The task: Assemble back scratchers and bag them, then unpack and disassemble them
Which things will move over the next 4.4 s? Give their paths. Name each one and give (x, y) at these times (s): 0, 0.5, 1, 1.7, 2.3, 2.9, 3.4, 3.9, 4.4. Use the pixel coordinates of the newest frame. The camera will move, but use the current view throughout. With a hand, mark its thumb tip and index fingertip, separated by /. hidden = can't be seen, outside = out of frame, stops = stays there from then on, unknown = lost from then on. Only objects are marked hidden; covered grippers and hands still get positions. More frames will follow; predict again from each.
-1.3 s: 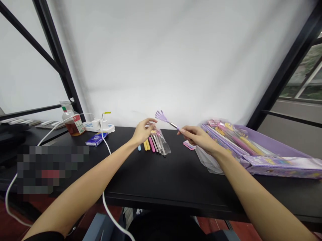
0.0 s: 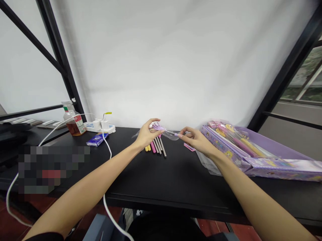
purple back scratcher: (171, 133) (165, 130) (157, 127) (159, 123) (159, 125) (159, 125) (161, 128) (176, 159) (190, 192)
clear plastic bag: (156, 133) (157, 128) (152, 123) (157, 121) (159, 124) (158, 125) (159, 124) (176, 156) (194, 192)
left hand: (165, 130)/(160, 120) (177, 139)/(177, 133) (166, 129)/(163, 129) (173, 138)/(173, 137) (173, 140)/(174, 135) (172, 138)/(165, 131) (175, 149)/(169, 138) (165, 138)/(163, 134) (177, 161)/(179, 148)
right hand: (178, 135)/(181, 137) (178, 131)/(179, 128) (172, 144)/(172, 142) (170, 146)/(183, 144) (171, 149)/(173, 135) (175, 152)/(174, 147) (174, 142)/(175, 140) (191, 171)/(195, 168) (189, 146)/(191, 144)

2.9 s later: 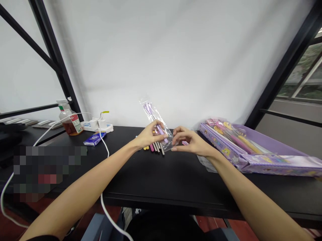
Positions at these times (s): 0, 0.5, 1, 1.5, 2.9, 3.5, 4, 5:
purple back scratcher: (157, 124) (160, 126) (174, 157) (189, 189) stops
clear plastic bag: (156, 123) (158, 122) (174, 155) (192, 189) stops
small pink label card: (188, 144) (188, 144) (188, 144) (188, 144) (174, 134) (172, 138) (171, 140) (170, 144)
left hand: (170, 136)/(164, 129) (173, 147)/(167, 137) (163, 137)/(161, 132) (176, 159)/(177, 146) (171, 143)/(169, 135) (170, 145)/(171, 135) (171, 145)/(172, 136) (170, 137)/(168, 129)
right hand: (174, 150)/(173, 145) (172, 140)/(173, 138) (190, 169)/(193, 166) (188, 144)/(190, 142) (178, 133)/(174, 134) (180, 136)/(174, 135) (177, 137)/(173, 136) (175, 142)/(170, 140)

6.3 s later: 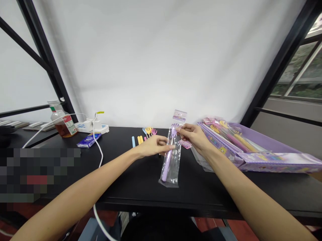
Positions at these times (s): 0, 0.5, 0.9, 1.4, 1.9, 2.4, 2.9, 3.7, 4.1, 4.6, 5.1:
purple back scratcher: (170, 153) (163, 133) (171, 128) hidden hidden hidden hidden hidden hidden hidden hidden
clear plastic bag: (173, 151) (164, 129) (168, 123) (232, 131) (231, 134) hidden hidden hidden hidden hidden hidden
small pink label card: (180, 116) (148, 99) (150, 102) (218, 113) (217, 117) hidden hidden hidden hidden hidden hidden
pink scratcher claw with telescopic metal rod: (154, 133) (154, 133) (154, 133) (154, 133) (154, 133) (154, 133) (154, 133) (154, 133) (164, 143) (172, 142) (171, 134)
pink scratcher handle: (145, 139) (145, 139) (145, 139) (145, 139) (145, 139) (145, 139) (145, 139) (145, 139) (145, 139) (145, 139) (150, 150)
left hand: (176, 146)/(175, 147) (167, 129)/(166, 133) (169, 129)/(170, 135) (220, 149)/(219, 143) (225, 150)/(224, 141) (204, 142)/(204, 141) (156, 133)/(156, 132) (158, 141)/(159, 138) (155, 130)/(160, 132) (156, 142)/(156, 144) (156, 145)/(152, 145)
right hand: (175, 130)/(179, 132) (170, 137)/(174, 147) (177, 137)/(179, 142) (238, 136)/(240, 141) (238, 140)/(235, 130) (214, 129)/(212, 132) (168, 131)/(169, 134) (168, 140)/(168, 142) (164, 148)/(167, 143) (172, 149)/(171, 143) (171, 142)/(169, 140)

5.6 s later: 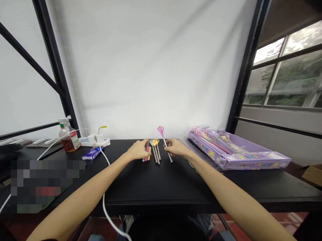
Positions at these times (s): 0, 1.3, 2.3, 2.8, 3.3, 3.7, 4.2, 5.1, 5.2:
pink scratcher claw with telescopic metal rod: (165, 143) (175, 133) (175, 143) (175, 141) (173, 133) (169, 136) (161, 154) (167, 142) (168, 143)
pink scratcher handle: (147, 153) (154, 147) (150, 150) (151, 146) (148, 140) (140, 138) (131, 172) (141, 145) (143, 146)
left hand: (148, 154)/(148, 148) (158, 146)/(161, 144) (157, 148)/(152, 153) (158, 145)/(155, 147) (151, 141)/(151, 140) (146, 137)/(144, 140) (146, 129)/(157, 141) (141, 130)/(149, 139) (144, 132)/(151, 143)
right hand: (166, 151)/(164, 148) (170, 133)/(174, 132) (165, 140)/(170, 149) (160, 136)/(165, 147) (178, 125)/(180, 129) (177, 129)/(181, 132) (160, 146)/(169, 149) (170, 139)/(177, 143) (171, 143)/(176, 145)

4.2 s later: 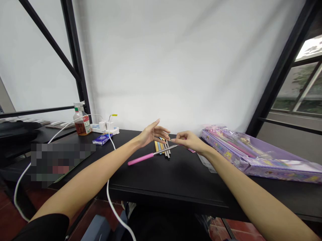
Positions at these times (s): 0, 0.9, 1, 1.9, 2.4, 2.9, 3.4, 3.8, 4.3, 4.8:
pink scratcher claw with telescopic metal rod: (174, 146) (181, 134) (183, 135) (181, 138) (179, 138) (178, 139) (178, 140) (178, 140) (185, 136) (182, 135)
pink scratcher handle: (141, 159) (153, 133) (155, 135) (153, 138) (154, 138) (156, 139) (156, 140) (156, 141) (161, 136) (159, 135)
left hand: (159, 119)/(169, 132) (153, 119)/(161, 130) (155, 122)/(162, 134) (151, 118)/(159, 128) (152, 120)/(158, 128) (153, 122)/(160, 130) (154, 121)/(160, 130) (155, 122)/(161, 133) (161, 125)/(166, 133) (163, 140)/(165, 136)
right hand: (171, 138)/(181, 143) (183, 132)/(190, 138) (185, 137)/(189, 139) (178, 139)/(184, 141) (174, 139)/(179, 142) (173, 140)/(178, 143) (172, 141)/(178, 144) (172, 141)/(178, 144) (178, 138)/(181, 140) (179, 136)/(179, 137)

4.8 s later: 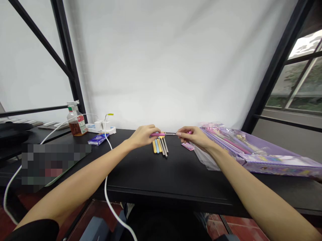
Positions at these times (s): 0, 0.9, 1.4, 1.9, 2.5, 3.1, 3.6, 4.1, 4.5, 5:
pink scratcher claw with telescopic metal rod: (180, 134) (178, 124) (188, 123) (188, 124) (173, 130) (188, 122) (185, 123) (177, 127) (175, 130) (181, 120)
pink scratcher handle: (156, 135) (130, 127) (128, 124) (124, 122) (144, 129) (124, 122) (125, 123) (140, 129) (153, 131) (129, 124)
left hand: (160, 139)/(162, 135) (141, 126)/(142, 127) (139, 124)/(138, 125) (135, 123)/(134, 124) (158, 131)/(157, 134) (135, 122)/(135, 122) (137, 124)/(135, 126) (156, 130)/(153, 132) (166, 132)/(163, 133) (139, 125)/(139, 125)
right hand: (177, 135)/(177, 135) (202, 118)/(207, 119) unknown

